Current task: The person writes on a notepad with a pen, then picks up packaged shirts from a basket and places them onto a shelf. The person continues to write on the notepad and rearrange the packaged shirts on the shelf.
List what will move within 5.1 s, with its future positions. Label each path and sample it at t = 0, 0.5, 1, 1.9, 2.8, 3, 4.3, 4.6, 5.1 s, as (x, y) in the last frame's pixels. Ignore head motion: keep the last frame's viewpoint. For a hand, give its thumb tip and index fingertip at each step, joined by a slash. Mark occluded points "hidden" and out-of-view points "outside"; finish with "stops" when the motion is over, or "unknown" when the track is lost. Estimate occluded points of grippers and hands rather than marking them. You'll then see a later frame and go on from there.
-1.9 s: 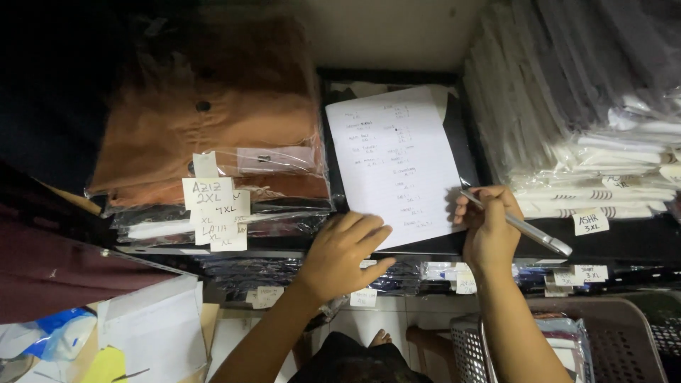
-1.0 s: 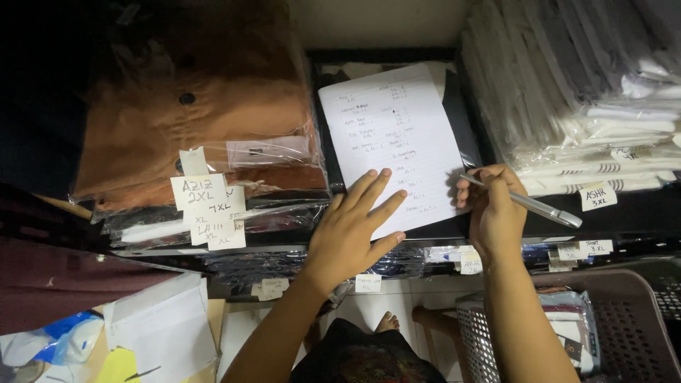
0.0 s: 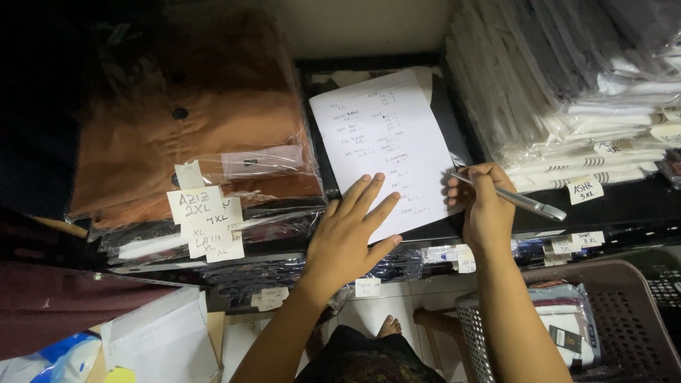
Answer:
left hand: (399, 239)/(397, 195) (399, 239)/(398, 195) (398, 239)/(397, 197) (390, 240)/(384, 209) (394, 244)/(379, 208) (396, 249)/(381, 215) (397, 248)/(392, 198) (396, 250)/(393, 200) (388, 251)/(397, 235)

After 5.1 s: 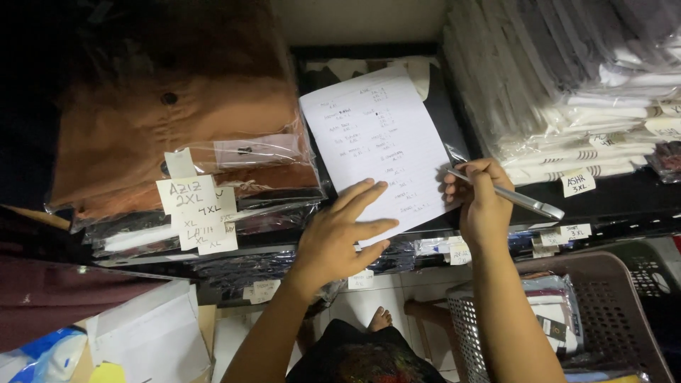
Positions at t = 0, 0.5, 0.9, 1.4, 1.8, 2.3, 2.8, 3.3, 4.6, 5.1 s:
white lined notepad: (380, 154) (381, 153) (378, 148) (375, 150) (376, 149) (388, 170) (409, 183) stops
silver pen: (507, 194) (508, 192) (494, 221) (522, 206) (564, 207) (453, 181) (509, 189) (483, 200) (450, 209) (447, 210)
left hand: (386, 243)/(395, 226) (386, 242)/(395, 231) (387, 239)/(397, 229) (387, 238)/(397, 226) (386, 237)/(395, 227) (380, 261)/(385, 245) (387, 263)/(389, 223) (375, 234)/(388, 215) (368, 235)/(386, 214) (383, 238)/(387, 214)
right hand: (468, 169)/(460, 170) (471, 169)/(461, 170) (444, 211)/(443, 210) (458, 194)/(464, 198) (509, 184)/(518, 198) (405, 179)/(406, 183) (454, 197)/(455, 201) (425, 198)/(430, 197) (392, 213)/(407, 224) (390, 211)/(409, 224)

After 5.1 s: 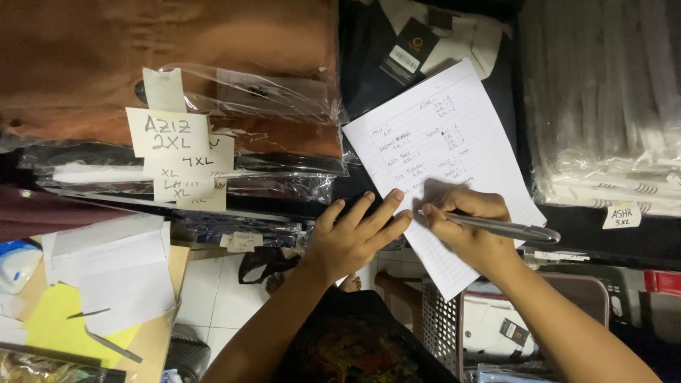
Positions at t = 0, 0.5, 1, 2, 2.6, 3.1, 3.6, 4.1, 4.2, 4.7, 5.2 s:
white lined notepad: (445, 177) (449, 179) (448, 179) (458, 183) (469, 171) (467, 188) (464, 183) (471, 187) (474, 189) stops
silver pen: (491, 224) (491, 225) (492, 225) (503, 302) (522, 297) (533, 310) (506, 300) (495, 300) (493, 304) (498, 299) (507, 304)
left hand: (400, 235)/(413, 209) (402, 237)/(414, 209) (402, 239)/(416, 212) (401, 235)/(413, 195) (416, 260)/(420, 230) (406, 273)/(414, 252) (405, 285)/(417, 277) (430, 316)/(443, 291) (432, 317)/(442, 294) (433, 311)/(446, 289) (433, 304)/(446, 279)
right hand: (418, 207)/(437, 228) (419, 208)/(437, 230) (410, 209)/(433, 230) (478, 259)/(509, 265) (513, 249)/(533, 256) (533, 263)/(546, 267) (520, 253)/(538, 267) (500, 256)/(531, 276) (502, 257)/(524, 280) (511, 258)/(542, 257) (510, 263)/(543, 267)

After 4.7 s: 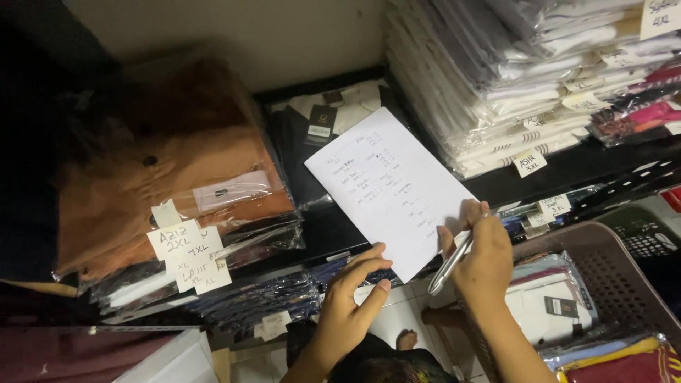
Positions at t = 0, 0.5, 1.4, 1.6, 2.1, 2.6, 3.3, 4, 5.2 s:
white lined notepad: (394, 194) (393, 191) (357, 243) (358, 249) (434, 296) (435, 283) (401, 233) (402, 230) (401, 222)
silver pen: (451, 263) (456, 262) (378, 210) (335, 192) (590, 268) (592, 227) (380, 184) (403, 188) (381, 207)
left hand: (385, 284)/(392, 267) (383, 279)/(388, 260) (281, 272)/(292, 259) (280, 284)/(280, 258) (362, 278)/(364, 259) (373, 277)/(374, 263) (338, 270)/(288, 241) (326, 278)/(328, 255) (383, 259)/(389, 257)
right hand: (444, 228)/(465, 217) (445, 232)/(462, 223) (347, 198)/(351, 163) (307, 187)/(320, 170) (555, 237)/(522, 237) (544, 178)/(524, 192) (360, 171)/(386, 159) (381, 164)/(406, 157) (359, 220)/(369, 188)

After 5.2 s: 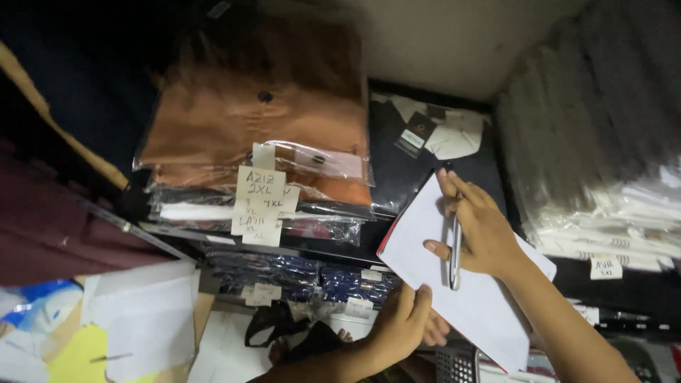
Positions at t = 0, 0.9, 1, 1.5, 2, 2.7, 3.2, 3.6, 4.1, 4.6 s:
white lined notepad: (468, 266) (460, 267) (456, 268) (454, 268) (448, 260) (451, 264) (452, 262) (453, 262) (453, 259) (451, 256)
silver pen: (455, 243) (483, 236) (467, 236) (453, 245) (444, 243) (446, 247) (447, 244) (448, 242) (449, 243) (459, 240)
left hand: (430, 293)/(433, 292) (375, 259)/(384, 252) (374, 260)/(385, 252) (373, 260)/(385, 259) (377, 262)/(383, 256) (381, 264)/(383, 256) (380, 264)/(383, 256) (380, 262)/(384, 256) stops
right hand: (427, 244)/(450, 218) (455, 226)/(420, 229) (432, 233)/(413, 240) (401, 256)/(403, 251) (390, 249)/(410, 259) (392, 247)/(414, 260) (393, 247)/(414, 258) (395, 244)/(416, 257) (396, 244)/(416, 257) (400, 241)/(421, 253)

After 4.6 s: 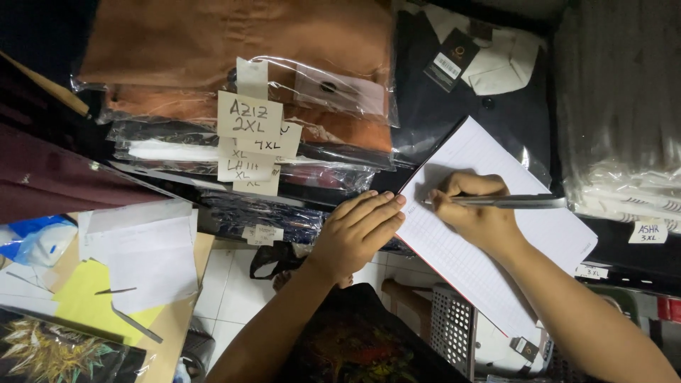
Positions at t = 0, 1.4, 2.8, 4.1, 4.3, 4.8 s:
left hand: (402, 221)/(407, 216) (402, 218)/(398, 223) (414, 240)/(407, 219) stops

